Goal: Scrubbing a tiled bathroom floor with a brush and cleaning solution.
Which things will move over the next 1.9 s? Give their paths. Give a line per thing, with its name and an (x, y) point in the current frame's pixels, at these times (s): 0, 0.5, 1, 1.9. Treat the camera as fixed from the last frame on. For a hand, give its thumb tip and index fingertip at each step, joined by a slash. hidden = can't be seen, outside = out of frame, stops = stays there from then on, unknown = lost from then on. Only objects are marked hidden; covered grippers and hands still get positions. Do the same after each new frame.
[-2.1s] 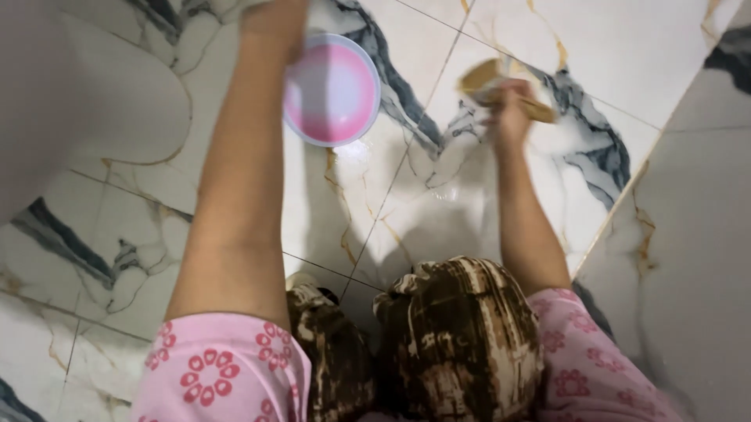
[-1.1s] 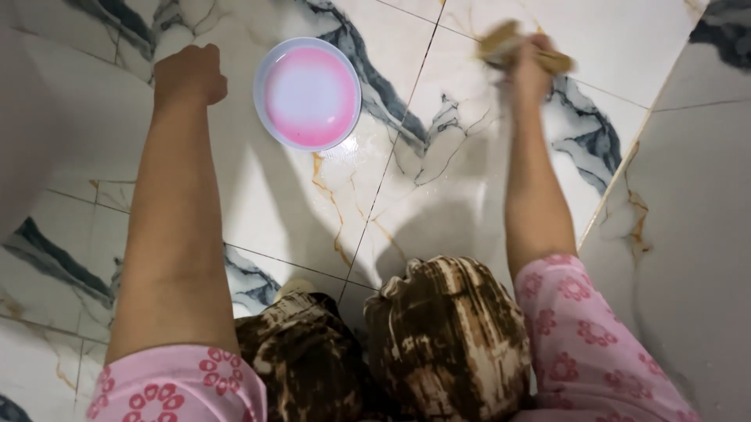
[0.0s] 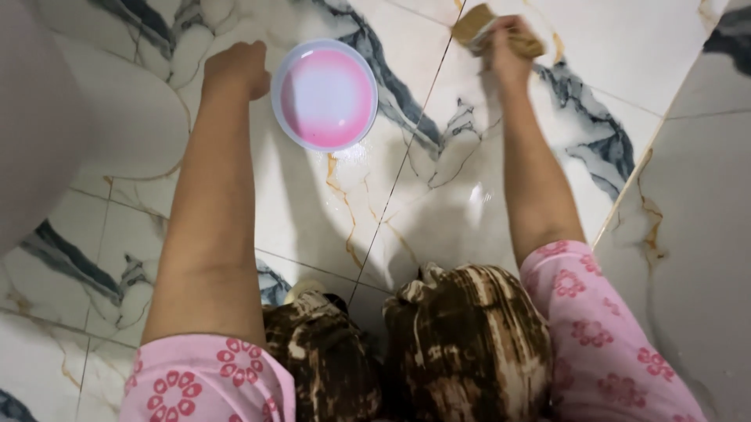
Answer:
wooden-handled paintbrush: (496, 34) (531, 110) (365, 111) (467, 191)
left hand: (253, 77)/(251, 61) (256, 88)/(252, 73) (253, 88)/(251, 75) (267, 62)/(259, 34)
right hand: (497, 29)/(495, 30) (522, 98)/(517, 100) (359, 103)/(354, 102) (463, 193)/(460, 190)

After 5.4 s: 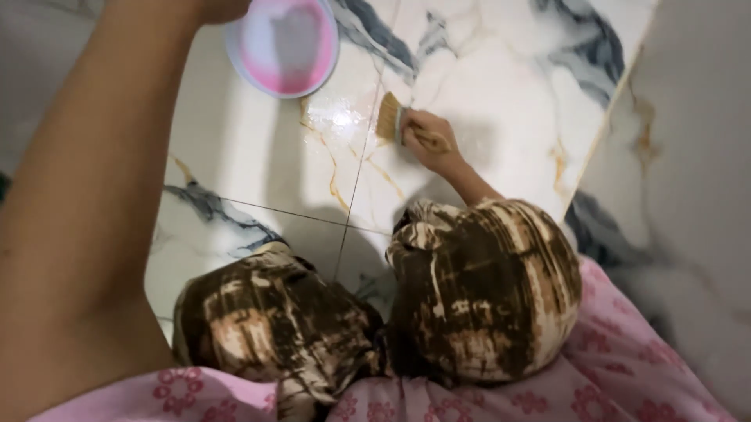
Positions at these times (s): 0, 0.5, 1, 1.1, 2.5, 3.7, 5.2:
wooden-handled paintbrush: (411, 128) (425, 150) (463, 203) (419, 204) (392, 132) (491, 151) (429, 190)
right hand: (409, 126)/(405, 127) (426, 148)/(423, 141) (460, 205)/(461, 201) (434, 203)/(434, 198) (390, 121)/(386, 118) (493, 137)/(490, 134) (446, 175)/(447, 164)

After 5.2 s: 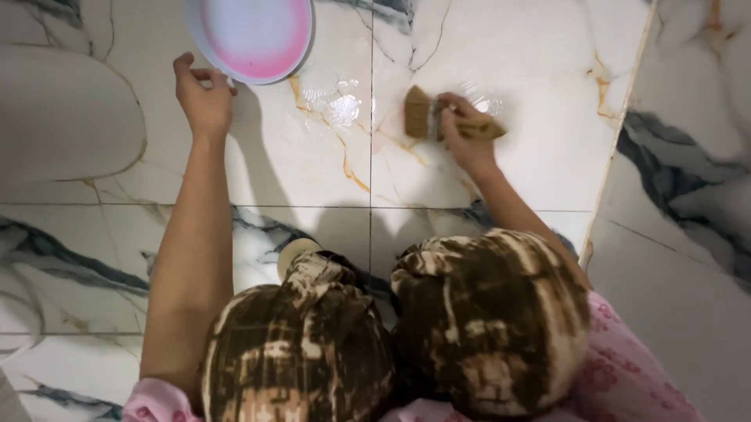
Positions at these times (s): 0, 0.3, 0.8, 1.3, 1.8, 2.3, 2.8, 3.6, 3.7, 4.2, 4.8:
wooden-handled paintbrush: (448, 120) (564, 118) (548, 149) (580, 175) (591, 191) (589, 146) (570, 118) (394, 22) (326, 9) (286, 38) (623, 126)
left hand: (214, 73)/(190, 52) (201, 76)/(175, 54) (199, 75)/(171, 48) (211, 73)/(184, 41) (227, 70)/(206, 50) (230, 73)/(196, 53) (228, 64)/(177, 37) (240, 66)/(197, 39) (241, 70)/(201, 48) (250, 76)/(211, 49) (296, 38)/outside
right hand: (463, 97)/(462, 86) (572, 109)/(572, 95) (543, 143)/(537, 138) (592, 167)/(587, 157) (607, 186)/(607, 176) (599, 139)/(592, 137) (585, 110)/(578, 104) (382, 17)/outside (318, 2)/outside (266, 33)/(262, 16) (614, 121)/(619, 112)

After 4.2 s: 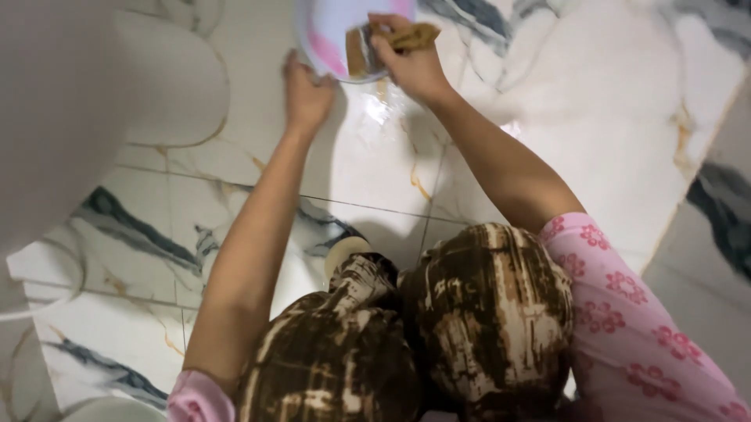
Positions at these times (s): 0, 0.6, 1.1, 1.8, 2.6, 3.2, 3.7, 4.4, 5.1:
wooden-handled paintbrush: (387, 45) (697, 179) (638, 171) (705, 170) (616, 120) (734, 95) (706, 72) (539, 155) (647, 224)
left hand: (328, 74)/(296, 43) (392, 45)/outside (400, 48)/outside (403, 53)/(382, 4) (398, 47)/outside (391, 49)/outside (382, 50)/(360, 0) (403, 48)/outside (394, 48)/(385, 8)
right hand: (368, 37)/(370, 21) (688, 172)/(694, 165) (669, 169)/(677, 159) (724, 166)/(732, 159) (624, 112)/(627, 99) (736, 87)/(720, 86) (711, 61)/(686, 72) (609, 149)/(596, 132) (638, 219)/(650, 206)

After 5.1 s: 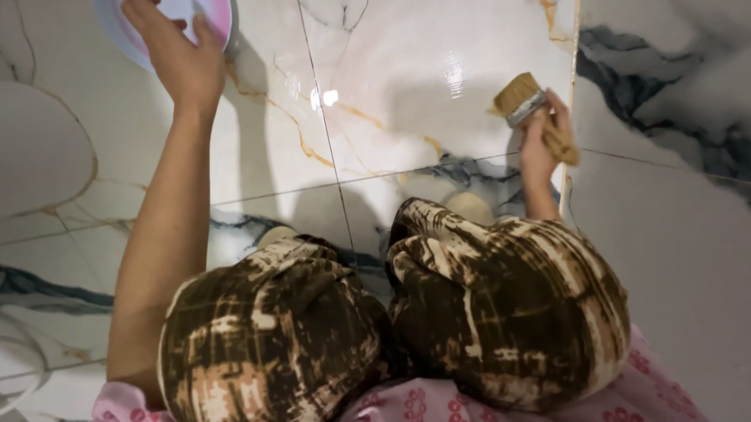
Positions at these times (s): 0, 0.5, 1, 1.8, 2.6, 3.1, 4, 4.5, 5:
wooden-handled paintbrush: (535, 116) (497, 117) (384, 53) (351, 129) outside outside (427, 6) outside hidden
shallow pale blue plastic bowl: (164, 20) (164, 20) (164, 20) (164, 20) (164, 20) outside (161, 5) outside hidden
right hand: (525, 114)/(534, 98) (484, 122)/(479, 111) (382, 72)/(373, 61) (349, 123)/(342, 116) outside outside (414, 6)/(408, 6) outside unknown

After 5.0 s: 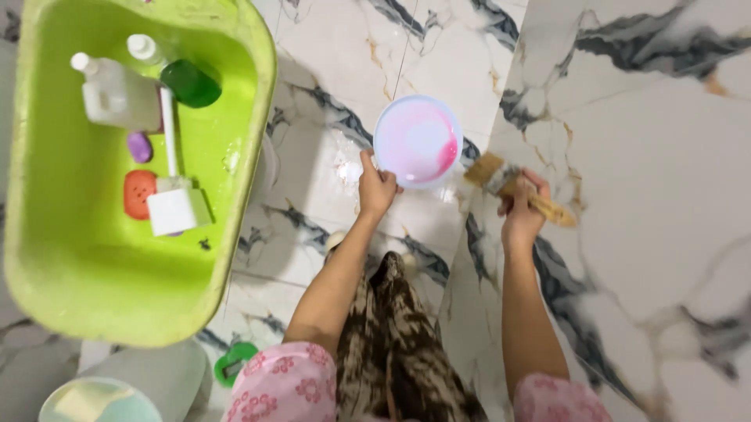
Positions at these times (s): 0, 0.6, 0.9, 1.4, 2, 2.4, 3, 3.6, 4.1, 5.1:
wooden-handled paintbrush: (514, 188) (498, 57) outside outside outside outside outside outside (341, 9) (325, 6)
shallow pale blue plastic bowl: (418, 142) (404, 9) outside outside outside outside outside (367, 49) (366, 83) (370, 78)
left hand: (387, 170)/(375, 150) (376, 88)/(356, 64) (406, 4)/outside outside outside outside outside (394, 56)/(389, 70) (390, 84)/(387, 96) (393, 78)/(391, 90)
right hand: (521, 178)/(523, 174) (497, 37)/(491, 33) outside outside outside outside outside outside (333, 5)/(332, 10) (323, 5)/(324, 10)

